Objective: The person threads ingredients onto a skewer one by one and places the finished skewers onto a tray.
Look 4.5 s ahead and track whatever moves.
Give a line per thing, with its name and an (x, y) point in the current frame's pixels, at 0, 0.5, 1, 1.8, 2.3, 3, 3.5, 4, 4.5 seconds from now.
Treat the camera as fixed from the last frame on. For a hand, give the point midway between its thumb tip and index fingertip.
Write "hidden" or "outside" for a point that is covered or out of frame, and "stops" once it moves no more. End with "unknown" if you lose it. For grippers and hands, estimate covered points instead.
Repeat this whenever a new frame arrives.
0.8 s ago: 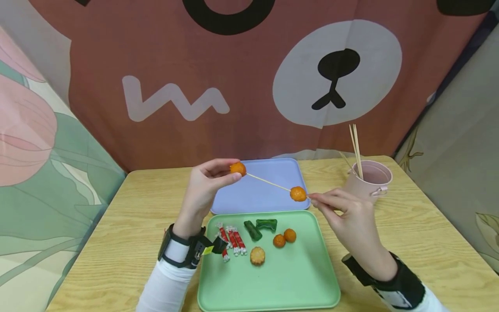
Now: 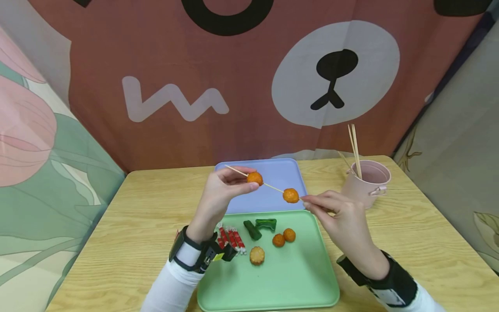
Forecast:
wooden skewer: (269, 185) (265, 186) (264, 185) (276, 182) (288, 184) (296, 187) (296, 186) (297, 183) (296, 174)
orange food ball: (291, 196) (287, 196) (285, 197) (299, 193) (312, 196) (320, 198) (319, 197) (319, 194) (318, 186)
orange food ball: (255, 179) (262, 184) (269, 188) (284, 185) (297, 188) (304, 191) (304, 189) (305, 186) (303, 177)
orange food ball: (278, 240) (278, 240) (278, 240) (278, 240) (278, 240) (279, 242) (279, 242) (279, 236) (275, 222)
left hand: (259, 179) (265, 184) (273, 189) (273, 199) (282, 226) (280, 244) (280, 248) (282, 242) (279, 226)
right hand: (308, 204) (304, 204) (301, 205) (314, 201) (327, 203) (334, 206) (335, 206) (334, 203) (332, 195)

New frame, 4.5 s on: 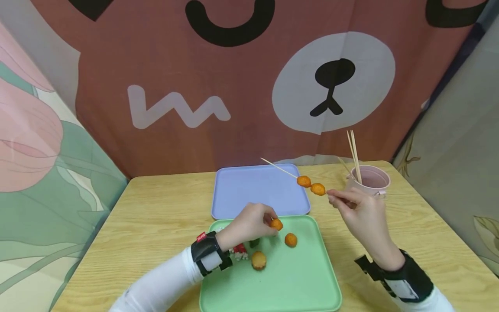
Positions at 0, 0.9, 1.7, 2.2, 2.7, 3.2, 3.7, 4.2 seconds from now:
wooden skewer: (297, 178) (292, 171) (288, 169) (285, 170) (285, 169) (284, 171) (282, 174) (282, 177)
orange food ball: (318, 189) (314, 182) (311, 181) (309, 181) (310, 181) (309, 182) (307, 185) (308, 187)
orange food ball: (304, 181) (299, 174) (296, 173) (294, 174) (294, 173) (293, 176) (291, 178) (291, 180)
orange food ball: (277, 224) (252, 187) (232, 173) (227, 168) (227, 166) (225, 165) stops
left hand: (280, 229) (257, 189) (231, 174) (224, 168) (227, 165) (225, 163) stops
right hand: (332, 198) (328, 190) (326, 188) (323, 188) (324, 188) (322, 190) stops

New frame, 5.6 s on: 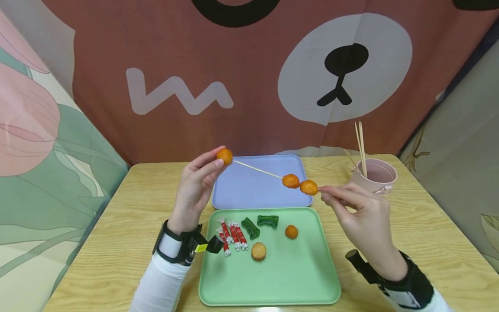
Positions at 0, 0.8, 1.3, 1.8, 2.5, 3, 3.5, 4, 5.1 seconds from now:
wooden skewer: (277, 176) (277, 177) (273, 179) (272, 180) (267, 184) (278, 181) (299, 178) (311, 178) (313, 176)
orange food ball: (309, 187) (307, 188) (302, 189) (299, 190) (290, 194) (302, 190) (321, 188) (334, 189) (335, 187)
orange food ball: (291, 181) (289, 182) (284, 183) (281, 184) (274, 187) (286, 184) (307, 181) (319, 181) (320, 179)
orange food ball: (225, 157) (231, 161) (239, 167) (245, 172) (259, 181) (270, 178) (291, 174) (304, 174) (306, 173)
left hand: (222, 155) (229, 160) (239, 166) (248, 173) (261, 181) (265, 181) (286, 212) (294, 232) (299, 233)
right hand: (325, 194) (322, 196) (317, 197) (314, 198) (306, 202) (317, 198) (336, 196) (348, 196) (349, 194)

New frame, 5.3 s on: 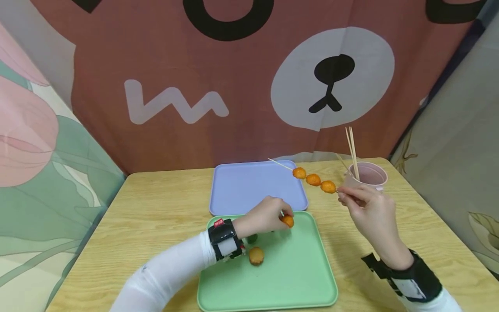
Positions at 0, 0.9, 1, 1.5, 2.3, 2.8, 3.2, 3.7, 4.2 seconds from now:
wooden skewer: (306, 177) (299, 169) (299, 169) (291, 170) (274, 174) (267, 180) (265, 181) stops
orange food ball: (328, 186) (321, 179) (321, 179) (314, 180) (300, 183) (295, 189) (294, 189) (293, 191) (289, 193)
orange food ball: (313, 179) (306, 171) (306, 171) (299, 172) (284, 179) (279, 184) (278, 185) (277, 186) (273, 187)
orange food ball: (299, 173) (292, 165) (292, 165) (284, 167) (268, 173) (263, 180) (262, 180) (261, 181) (258, 182)
orange food ball: (288, 221) (266, 192) (264, 190) (242, 177) (216, 165) (218, 165) (220, 166) (222, 168) (234, 174)
left hand: (293, 225) (270, 193) (266, 192) (244, 180) (217, 165) (219, 165) (220, 166) (224, 167) (235, 175)
right hand: (342, 193) (335, 185) (334, 185) (327, 185) (314, 190) (309, 195) (309, 196) (307, 197) (304, 199)

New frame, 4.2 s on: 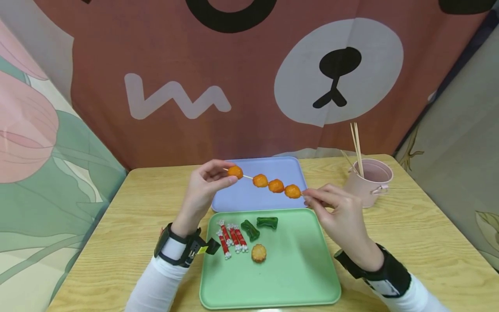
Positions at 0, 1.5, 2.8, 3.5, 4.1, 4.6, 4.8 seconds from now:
wooden skewer: (265, 182) (265, 187) (295, 180) (294, 181) (286, 182) stops
orange food ball: (276, 185) (273, 191) (295, 180) (292, 179) (286, 181) stops
orange food ball: (260, 180) (260, 184) (291, 174) (288, 174) (284, 175) stops
orange food ball: (235, 172) (246, 176) (287, 167) (285, 169) (281, 168) stops
left hand: (236, 173) (248, 176) (192, 180) (171, 194) (165, 197) stops
right hand: (308, 198) (299, 208) (307, 195) (302, 192) (293, 197) (290, 202) (289, 202)

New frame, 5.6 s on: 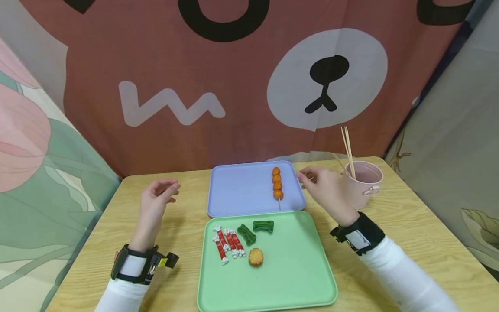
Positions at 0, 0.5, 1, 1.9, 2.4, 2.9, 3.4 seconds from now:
wooden skewer: hidden hidden hidden (355, 167) (374, 168) (398, 159) (360, 167)
left hand: (178, 183) (195, 173) (206, 171) (206, 172) (212, 162) (224, 147) (253, 153)
right hand: (299, 176) (337, 158) (340, 157) (346, 154) (382, 142) (428, 143) (393, 147)

